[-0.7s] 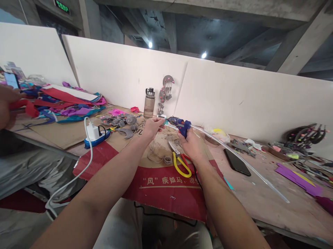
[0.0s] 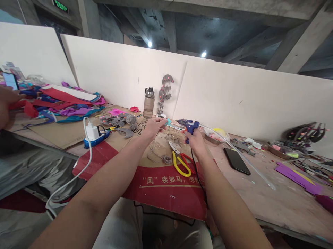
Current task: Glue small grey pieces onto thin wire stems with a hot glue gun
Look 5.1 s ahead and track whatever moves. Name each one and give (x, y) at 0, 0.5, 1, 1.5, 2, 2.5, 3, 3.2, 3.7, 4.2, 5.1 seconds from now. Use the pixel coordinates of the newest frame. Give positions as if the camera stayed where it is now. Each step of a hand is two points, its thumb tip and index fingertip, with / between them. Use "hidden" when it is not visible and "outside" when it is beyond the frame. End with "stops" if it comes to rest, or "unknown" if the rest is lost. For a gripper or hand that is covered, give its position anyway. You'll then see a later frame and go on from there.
small teal piece on thin wire with grey ornament: (169, 122) (175, 125) (177, 127) (179, 131) (178, 132) (177, 133) (176, 135) (175, 136) (176, 137) (175, 136) (148, 109)
left hand: (168, 121)/(167, 123) (174, 124)/(174, 125) (176, 126)/(175, 128) (178, 130)/(176, 133) (176, 131)/(176, 134) (175, 133)/(174, 135) (177, 131)/(176, 137) (178, 134)/(178, 134) (177, 136)/(177, 137) (173, 134)/(174, 136) (147, 107)/(145, 109)

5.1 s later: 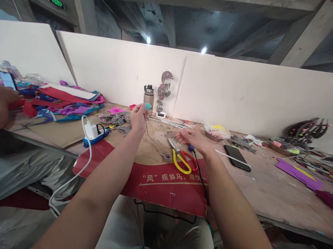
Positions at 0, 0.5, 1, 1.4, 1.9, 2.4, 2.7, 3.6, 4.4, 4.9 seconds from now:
blue hot glue gun: (191, 147) (188, 133) (186, 118) (181, 120) (180, 121) (180, 120) (180, 121) (180, 120) (180, 121) (183, 131)
small teal piece on thin wire with grey ornament: (148, 107) (164, 114) (165, 116) stops
left hand: (147, 104)/(145, 107) (163, 112)/(162, 113) (165, 114)/(164, 117) stops

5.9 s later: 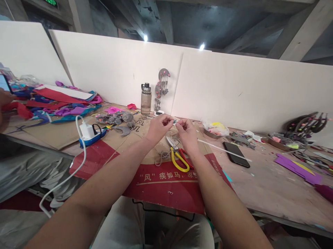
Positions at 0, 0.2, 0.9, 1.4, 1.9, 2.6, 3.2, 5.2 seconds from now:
blue hot glue gun: (196, 139) (196, 139) (196, 139) (196, 139) (196, 139) (196, 139) (196, 139) (187, 137)
small teal piece on thin wire with grey ornament: (174, 122) (175, 123) (175, 125) (176, 126) (176, 127) (176, 127) (169, 121) (159, 109)
left hand: (173, 122)/(173, 122) (174, 122)/(173, 121) (176, 124)/(174, 124) (175, 124)/(174, 125) (176, 126)/(177, 125) (177, 124)/(174, 128) (169, 118)/(168, 121) (157, 108)/(157, 110)
right hand: (177, 124)/(179, 125) (177, 124)/(178, 125) (179, 124)/(178, 127) (178, 124)/(181, 127) (179, 124)/(179, 128) (178, 125)/(178, 128) (176, 126)/(175, 128) (189, 141)/(192, 145)

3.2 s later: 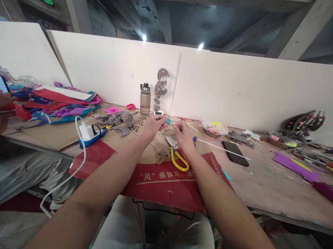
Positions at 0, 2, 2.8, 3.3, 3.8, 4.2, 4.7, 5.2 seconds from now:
blue hot glue gun: (195, 139) (186, 137) (186, 130) (185, 123) stops
small teal piece on thin wire with grey ornament: (169, 120) (158, 109) (165, 112) (167, 117) stops
left hand: (168, 118)/(167, 121) (156, 108)/(156, 110) (164, 113)/(163, 113) (167, 115)/(165, 117) stops
right hand: (175, 126)/(175, 127) (188, 141)/(191, 144) unknown

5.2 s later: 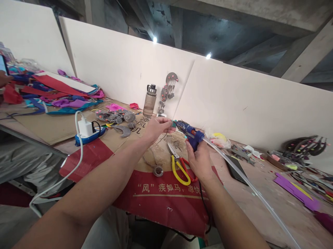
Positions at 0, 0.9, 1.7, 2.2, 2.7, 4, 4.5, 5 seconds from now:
blue hot glue gun: (192, 135) (192, 135) (196, 134) (195, 134) (195, 135) (187, 141) (195, 147) hidden
small teal piece on thin wire with grey ornament: (174, 124) (174, 124) (173, 123) (174, 123) (175, 123) (175, 125) (177, 127) (180, 129)
left hand: (175, 122)/(172, 124) (176, 123)/(172, 124) (174, 121)/(171, 123) (175, 122)/(172, 123) (174, 123)/(172, 124) (172, 125)/(172, 126) (173, 127)/(175, 127) (181, 129)/(180, 129)
right hand: (187, 142)/(189, 136) (187, 142)/(189, 137) (189, 142)/(194, 136) (189, 142)/(194, 135) (189, 142)/(194, 136) (188, 145)/(193, 145) (173, 133)/(179, 132) (181, 131)/(181, 133)

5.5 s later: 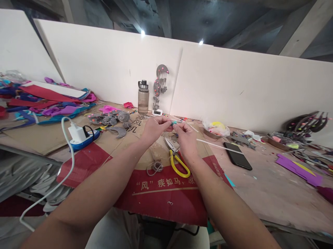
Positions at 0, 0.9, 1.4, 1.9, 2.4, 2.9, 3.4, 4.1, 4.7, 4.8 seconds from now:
left hand: (174, 123)/(174, 124) (175, 124)/(173, 126) (172, 124)/(171, 127) (172, 125)/(171, 128) (176, 127)/(174, 128) (172, 125)/(169, 127) (173, 125)/(171, 127) (173, 124)/(168, 128) (173, 127)/(169, 130) (173, 127)/(169, 131)

